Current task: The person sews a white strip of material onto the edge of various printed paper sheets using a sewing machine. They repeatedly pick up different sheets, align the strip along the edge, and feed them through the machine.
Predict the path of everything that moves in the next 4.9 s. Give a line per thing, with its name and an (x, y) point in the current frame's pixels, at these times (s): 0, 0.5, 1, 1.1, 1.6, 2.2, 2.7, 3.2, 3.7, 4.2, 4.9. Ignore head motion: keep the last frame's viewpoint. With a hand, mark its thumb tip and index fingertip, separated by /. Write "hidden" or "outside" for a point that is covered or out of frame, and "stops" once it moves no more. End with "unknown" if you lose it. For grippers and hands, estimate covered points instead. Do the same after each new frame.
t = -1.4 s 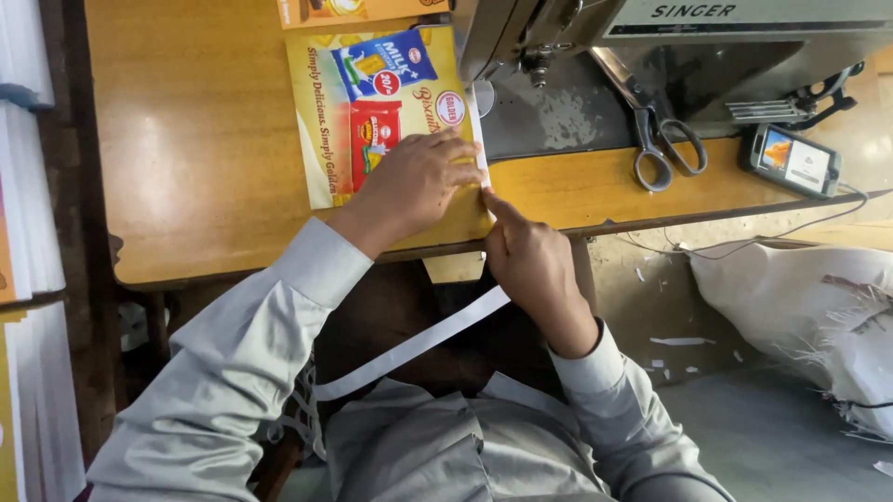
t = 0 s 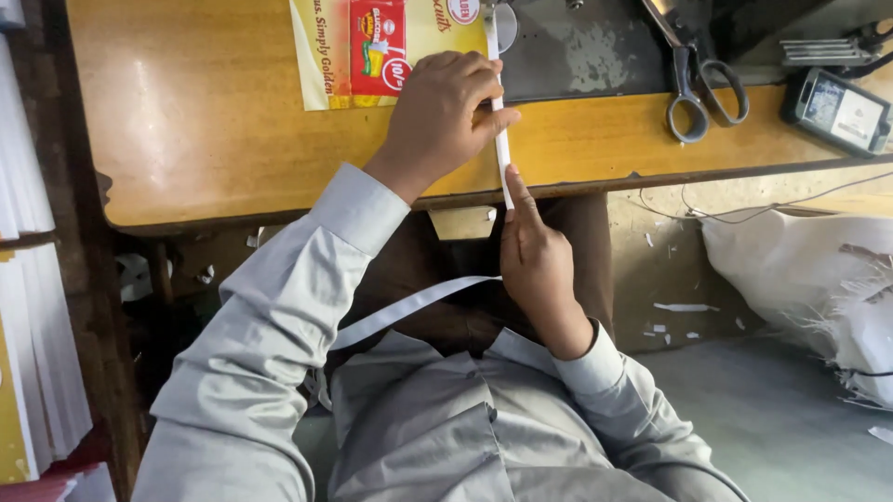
yellow biscuit advert sheet: (391, 42) (393, 45) (397, 34) (396, 32) (393, 9) (392, 13) (380, 16) stops
long white strip: (507, 195) (508, 186) (510, 189) (511, 186) (509, 188) (509, 198) (508, 184) (508, 181) (511, 186) (505, 240) (496, 246)
red soy sauce advert sheet: (28, 491) (28, 491) (28, 491) (28, 491) (28, 491) (28, 491) (28, 491) (28, 491) (28, 491) (28, 491) outside
left hand: (515, 114)/(496, 104) (514, 139)/(498, 104) (529, 191)/(507, 145) (529, 187)/(507, 140) (516, 154)/(502, 107) (512, 143)/(498, 111) (513, 152)/(501, 122) (519, 189)/(506, 160) (506, 195)/(503, 160) outside outside
right hand: (515, 219)/(513, 175) (517, 235)/(515, 190) (514, 243)/(508, 200) (512, 240)/(507, 194) (516, 222)/(513, 174) (514, 234)/(516, 188) (519, 245)/(514, 198) (510, 241)/(504, 198) (512, 239)/(510, 192) (505, 253)/(507, 214) (495, 269)/(499, 214)

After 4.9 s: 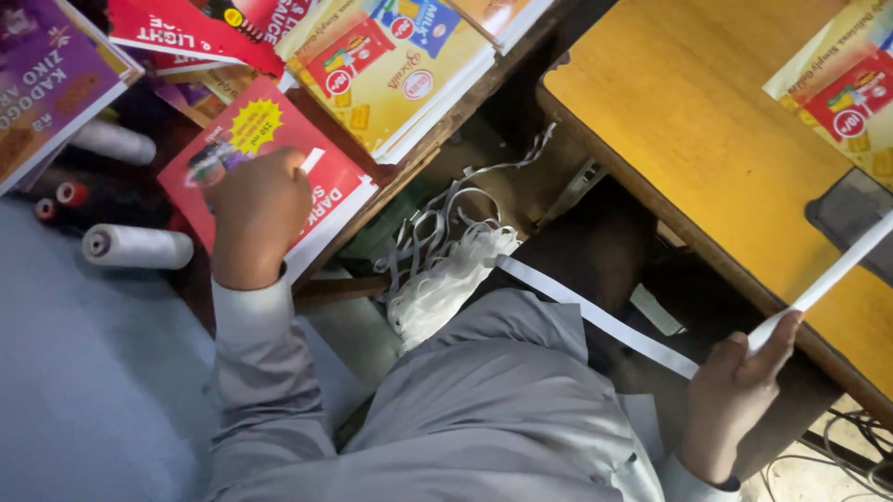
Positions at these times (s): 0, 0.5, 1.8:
red soy sauce advert sheet: (262, 174) (291, 179) (755, 211)
left hand: (284, 182)/(299, 195) outside (769, 319)/(794, 301)
right hand: (742, 345)/(798, 315) (747, 343)/(797, 320) (776, 352)/(793, 327)

